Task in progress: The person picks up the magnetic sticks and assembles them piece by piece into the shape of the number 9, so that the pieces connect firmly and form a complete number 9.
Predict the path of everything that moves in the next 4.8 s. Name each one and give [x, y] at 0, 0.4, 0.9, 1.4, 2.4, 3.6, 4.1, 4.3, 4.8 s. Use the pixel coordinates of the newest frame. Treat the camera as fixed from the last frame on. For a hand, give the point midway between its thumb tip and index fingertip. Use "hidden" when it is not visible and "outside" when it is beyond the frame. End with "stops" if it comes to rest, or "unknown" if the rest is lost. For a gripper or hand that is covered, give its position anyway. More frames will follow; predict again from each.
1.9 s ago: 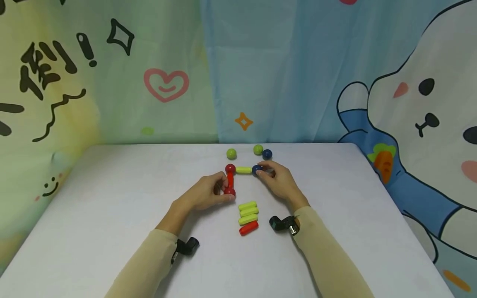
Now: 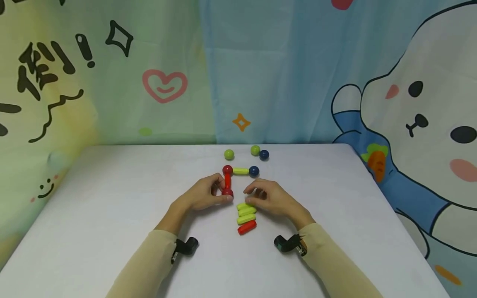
yellow-green magnetic stick: [244, 205] [244, 206] [250, 203] [253, 197] [245, 195] stops
left hand: [234, 192] [234, 192] [234, 192] [234, 192] [234, 192] [237, 190] [245, 194] stops

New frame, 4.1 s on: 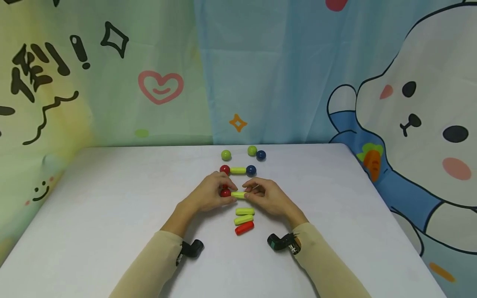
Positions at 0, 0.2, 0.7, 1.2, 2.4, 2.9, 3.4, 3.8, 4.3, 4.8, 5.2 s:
yellow-green magnetic stick: [244, 212] [244, 212] [244, 212] [244, 212] [265, 208] [266, 197] [264, 189] [262, 185] [258, 182] stops
left hand: [242, 194] [242, 194] [245, 195] [245, 195] [245, 195] [245, 194] [246, 187] [245, 175] [243, 169] stops
right hand: [250, 191] [250, 190] [252, 191] [255, 201] [267, 207] [269, 196] [269, 187] [267, 185] [265, 183] [262, 181] [261, 182]

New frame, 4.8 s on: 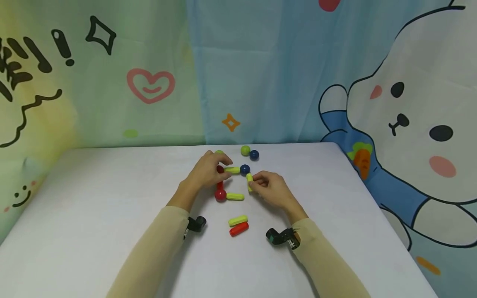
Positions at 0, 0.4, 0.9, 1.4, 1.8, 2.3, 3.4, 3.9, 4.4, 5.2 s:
right hand: [256, 181] [255, 182] [254, 182] [254, 181] [253, 180] [254, 180] [260, 163] [262, 155] [258, 158] [261, 161]

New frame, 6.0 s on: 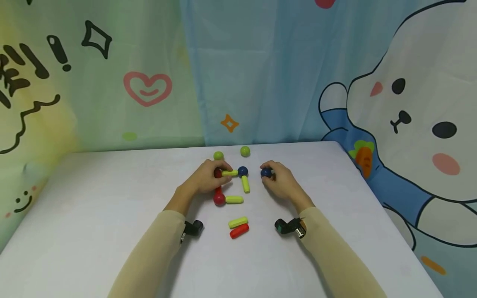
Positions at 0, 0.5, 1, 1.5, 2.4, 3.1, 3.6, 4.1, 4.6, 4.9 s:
dark blue magnetic ball: [266, 172] [266, 180] [263, 185] [262, 192] [255, 197] [249, 197] stops
left hand: [237, 174] [236, 178] [241, 186] [243, 198] [242, 198] [241, 198] [242, 199] [248, 198] stops
right hand: [267, 172] [268, 180] [266, 184] [264, 192] [259, 197] [254, 196] [254, 197] [255, 196] [255, 193] [258, 184]

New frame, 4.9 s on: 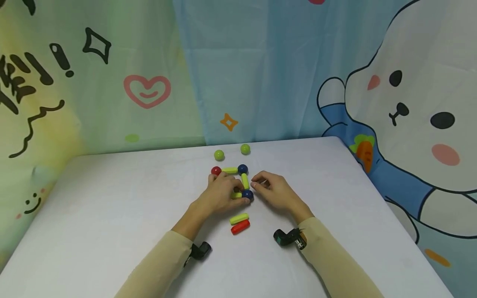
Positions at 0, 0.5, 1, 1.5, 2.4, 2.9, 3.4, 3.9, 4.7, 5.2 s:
left hand: [252, 196] [250, 196] [250, 196] [250, 196] [248, 194] [248, 194] [247, 192] [240, 188] [227, 190] [224, 188]
right hand: [257, 181] [255, 176] [250, 177] [250, 176] [249, 177] [249, 177] [248, 176] [253, 177] [257, 191] [255, 200]

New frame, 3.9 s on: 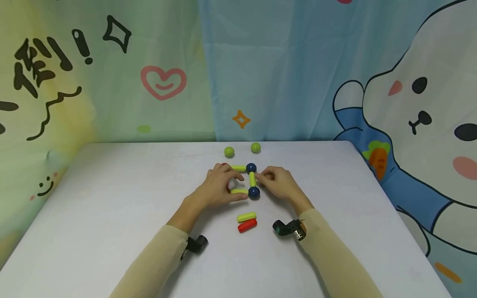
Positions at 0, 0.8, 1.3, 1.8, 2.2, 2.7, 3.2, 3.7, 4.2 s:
yellow-green magnetic stick: [247, 217] [247, 217] [247, 217] [247, 217] [247, 217] [247, 216] [254, 214] [261, 213] [263, 210]
left hand: [250, 187] [237, 188] [234, 186] stops
right hand: [263, 176] [268, 191] [265, 200] [259, 205] [253, 208] [252, 212] [259, 213] [265, 213] [267, 209]

